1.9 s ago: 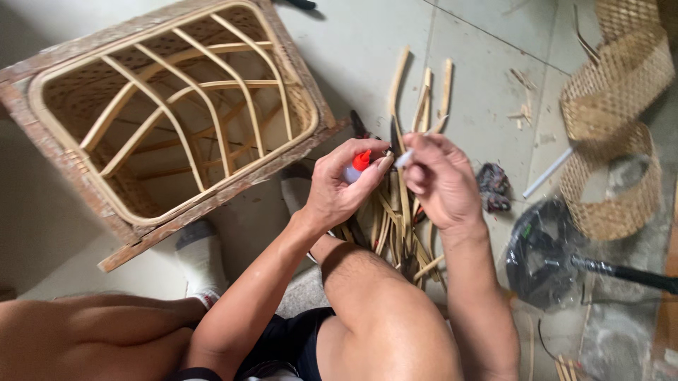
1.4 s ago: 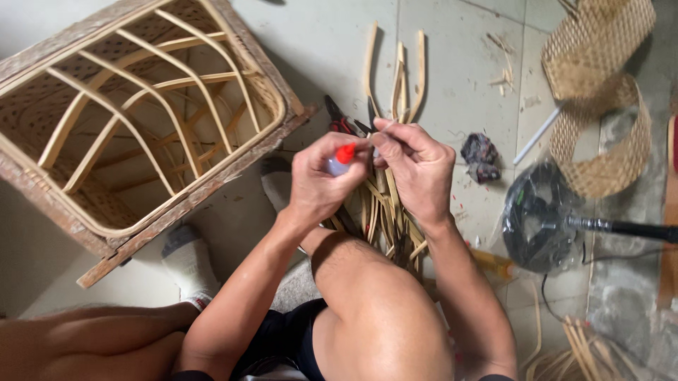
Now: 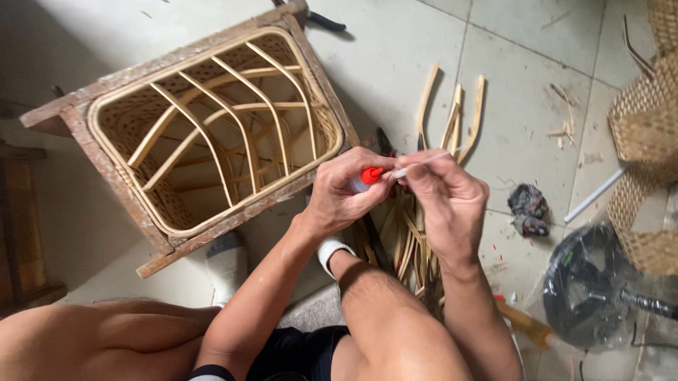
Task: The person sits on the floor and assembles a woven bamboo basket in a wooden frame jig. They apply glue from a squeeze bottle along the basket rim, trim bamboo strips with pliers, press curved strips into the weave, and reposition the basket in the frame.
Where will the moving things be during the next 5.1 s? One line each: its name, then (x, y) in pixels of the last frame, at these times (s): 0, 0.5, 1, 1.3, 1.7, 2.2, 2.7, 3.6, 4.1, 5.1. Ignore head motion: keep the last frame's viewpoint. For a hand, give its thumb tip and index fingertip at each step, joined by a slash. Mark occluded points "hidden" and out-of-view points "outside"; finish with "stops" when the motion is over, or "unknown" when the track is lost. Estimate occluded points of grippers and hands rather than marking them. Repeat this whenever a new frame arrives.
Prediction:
small glue bottle with red cap: (364, 180) (352, 164) (312, 136) (306, 150) (314, 174) (319, 202) (314, 151) (320, 193) (317, 188) (303, 167)
thin clear nozzle tip: (398, 174) (366, 149) (334, 130) (311, 115) (290, 111) (268, 155) (282, 148) (304, 134) (304, 125) (303, 107)
green-handled scissors: hidden hidden hidden hidden hidden hidden hidden hidden (356, 261) (360, 239)
left hand: (387, 184)/(390, 165) (372, 167)/(372, 150) (344, 147)/(330, 126) (330, 142)/(336, 122) (298, 133)/(319, 126) (284, 177)/(298, 161) (303, 123)/(317, 106) (305, 154)/(319, 138) (320, 151)/(335, 127) (287, 122)/(319, 81)
right hand: (413, 169)/(407, 161) (372, 143)/(371, 136) (374, 150)/(358, 132) (317, 195)/(323, 164) (308, 203)/(314, 172) (306, 226)/(327, 187) (405, 249)/(406, 264) (357, 275)/(366, 260) (363, 254)/(363, 246) (362, 269)/(365, 261)

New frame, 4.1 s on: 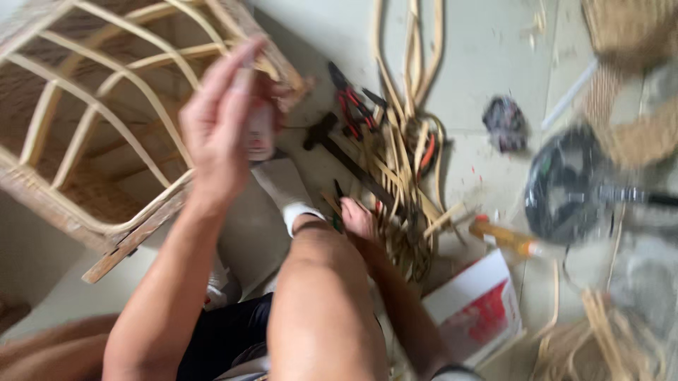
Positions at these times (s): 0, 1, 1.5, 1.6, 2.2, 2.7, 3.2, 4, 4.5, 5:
small glue bottle with red cap: (257, 129) (221, 101) hidden hidden hidden (225, 112) (208, 116) (207, 122) (208, 125) (212, 126)
thin clear nozzle tip: (202, 42) (194, 15) (278, 36) (278, 37) (278, 38) hidden hidden hidden hidden hidden
green-handled scissors: (338, 206) (336, 184) (390, 122) (367, 64) outside (239, 84) (186, 82) (176, 82) (181, 85) (182, 86)
left hand: (247, 81)/(258, 46) (176, 39)/outside (273, 73)/(292, 37) (287, 87)/(311, 60) (270, 67)/(300, 37) (203, 56)/outside (183, 51)/outside (184, 66)/(162, 1) (187, 69)/(169, 7) (193, 73)/(176, 13)
right hand: (343, 198)/(342, 190) (346, 213)/(347, 204) (379, 122)/(396, 101) (342, 83)/(366, 44) outside (254, 99)/(282, 59) (221, 98)/(234, 61) (228, 100)/(226, 65) (229, 102)/(227, 74) (231, 105)/(231, 73)

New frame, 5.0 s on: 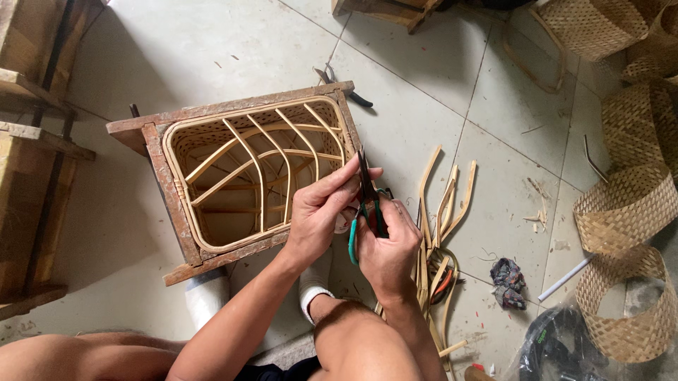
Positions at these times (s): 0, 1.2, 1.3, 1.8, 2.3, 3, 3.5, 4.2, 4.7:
small glue bottle with red cap: (343, 219) hidden hidden hidden (303, 128) (262, 106) (262, 100) (293, 99) (295, 96)
thin clear nozzle tip: hidden hidden hidden hidden (272, 118) (238, 114) (240, 108) (267, 107) (271, 103)
green-handled scissors: (366, 199) (388, 315) stops
woven bamboo basket in wooden frame jig: (257, 174) (257, 174) (257, 174) (257, 174) (257, 174) (271, 164) stops
left hand: (349, 187)/(357, 156) (386, 196)/(401, 185) (394, 195)/(410, 186) (383, 173)/(398, 166) (192, 126)/(203, 124) (190, 181)/(168, 162) stops
right hand: (363, 212)/(373, 195) (390, 275)/(396, 248) (379, 253)/(394, 219) (365, 210)/(382, 182) (299, 145)/(301, 120) (269, 117)/(259, 92) (266, 107)/(260, 88) (296, 109)/(291, 86) (298, 104)/(294, 85)

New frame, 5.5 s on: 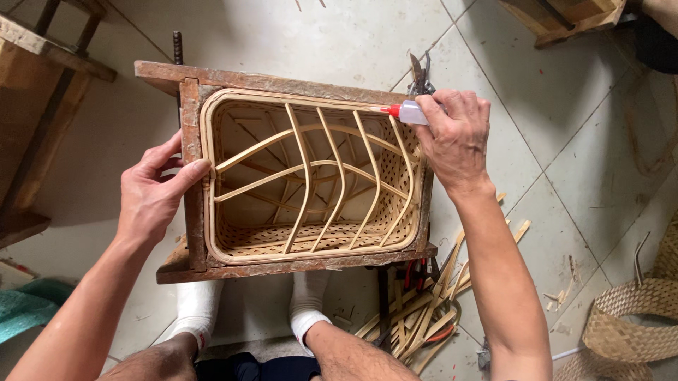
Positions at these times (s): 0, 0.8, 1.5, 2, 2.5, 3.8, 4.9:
small glue bottle with red cap: (411, 112) (458, 140) (247, 208) (66, 252) outside (301, 220) (437, 119)
thin clear nozzle tip: (380, 109) (437, 116) hidden hidden outside (291, 191) (408, 115)
woven bamboo basket in wooden frame jig: (310, 177) (303, 181) (323, 202) (323, 202) (323, 202) (323, 202) (312, 185)
left hand: (204, 166)/(187, 130) (196, 170)/(182, 135) (288, 218)/(297, 194) (24, 195)/(34, 201) outside (332, 237)/(326, 170) (211, 186)/(186, 147)
right hand: (406, 117)/(417, 100) (443, 146)/(464, 130) (309, 273)/(332, 232) unknown

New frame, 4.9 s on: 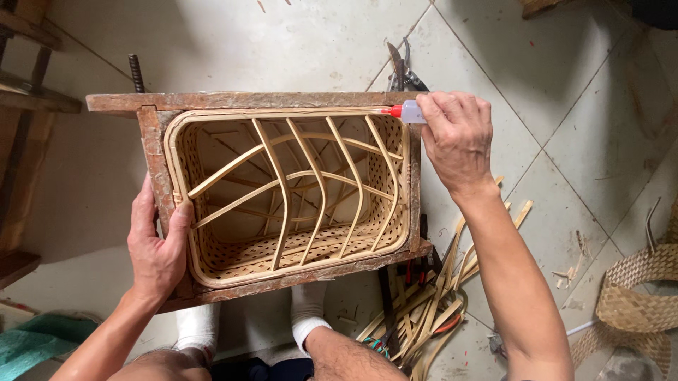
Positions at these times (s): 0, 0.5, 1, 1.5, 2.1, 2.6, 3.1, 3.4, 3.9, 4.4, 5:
small glue bottle with red cap: (412, 111) (443, 120) (434, 118) (449, 145) (420, 190) (419, 207) (417, 219) (420, 248) (415, 249) (413, 279) (426, 264)
thin clear nozzle tip: (381, 110) (412, 114) (403, 114) (424, 124) (409, 155) (409, 173) (406, 185) (412, 213) (407, 216) (406, 246) (395, 256)
woven bamboo basket in wooden frame jig: (290, 193) (286, 193) (284, 193) (282, 193) (279, 190) (276, 189) (277, 188) (277, 187) (277, 186) (281, 185) (289, 178)
left hand: (185, 207)/(154, 170) (182, 207)/(153, 169) (181, 207)/(152, 168) (181, 207)/(150, 168) (176, 205)/(146, 173) (175, 204)/(147, 172) (176, 202)/(147, 171) (176, 202)/(147, 172) (178, 199)/(149, 169) (180, 201)/(151, 169) (211, 306)/(213, 286)
right hand: (426, 117)/(421, 97) (448, 126)/(453, 109) (444, 124)/(445, 107) (440, 159)/(449, 145) (424, 189)/(417, 193) (424, 206)/(417, 211) (424, 218)/(415, 223) (425, 248)/(417, 250) (422, 249)/(414, 254) (418, 280)/(410, 282) (433, 274)/(434, 254)

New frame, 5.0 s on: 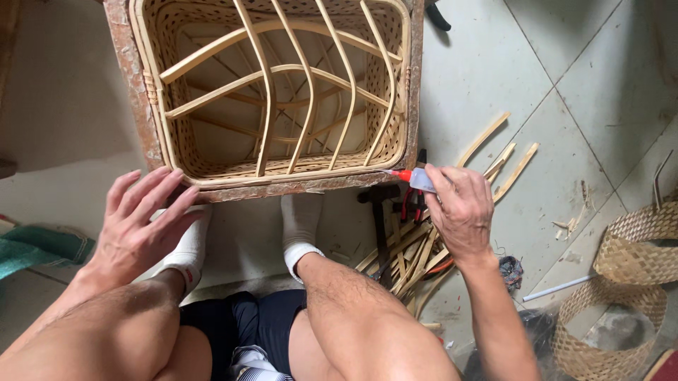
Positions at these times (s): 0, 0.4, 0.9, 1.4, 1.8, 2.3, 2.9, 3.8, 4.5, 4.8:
small glue bottle with red cap: (421, 179) (416, 176) (385, 180) (371, 185) (351, 181) (323, 181) (292, 182) (264, 184) (193, 96) (182, 94)
thin clear nozzle tip: (389, 171) (386, 170) (352, 173) (335, 176) (320, 174) (288, 174) (256, 176) (225, 175) (181, 127) (170, 122)
woven bamboo basket in wooden frame jig: (275, 79) (275, 79) (282, 83) (282, 81) (285, 79) (286, 76) (282, 68) (279, 64) (278, 59) (275, 61)
left hand: (194, 215)/(194, 189) (193, 206)/(200, 188) (196, 203)/(196, 181) (202, 205)/(178, 165) (195, 186)/(149, 131) (192, 179)/(164, 129) (198, 176)/(168, 126) (191, 173)/(174, 127) (197, 163)/(181, 130) (196, 164)/(178, 130)
right hand: (428, 191)/(430, 166) (426, 183)/(426, 164) (396, 192)/(393, 169) (381, 197)/(378, 171) (365, 189)/(357, 167) (337, 192)/(325, 166) (306, 192)/(292, 166) (278, 192)/(263, 166) (213, 77)/(176, 70) (193, 76)/(166, 69)

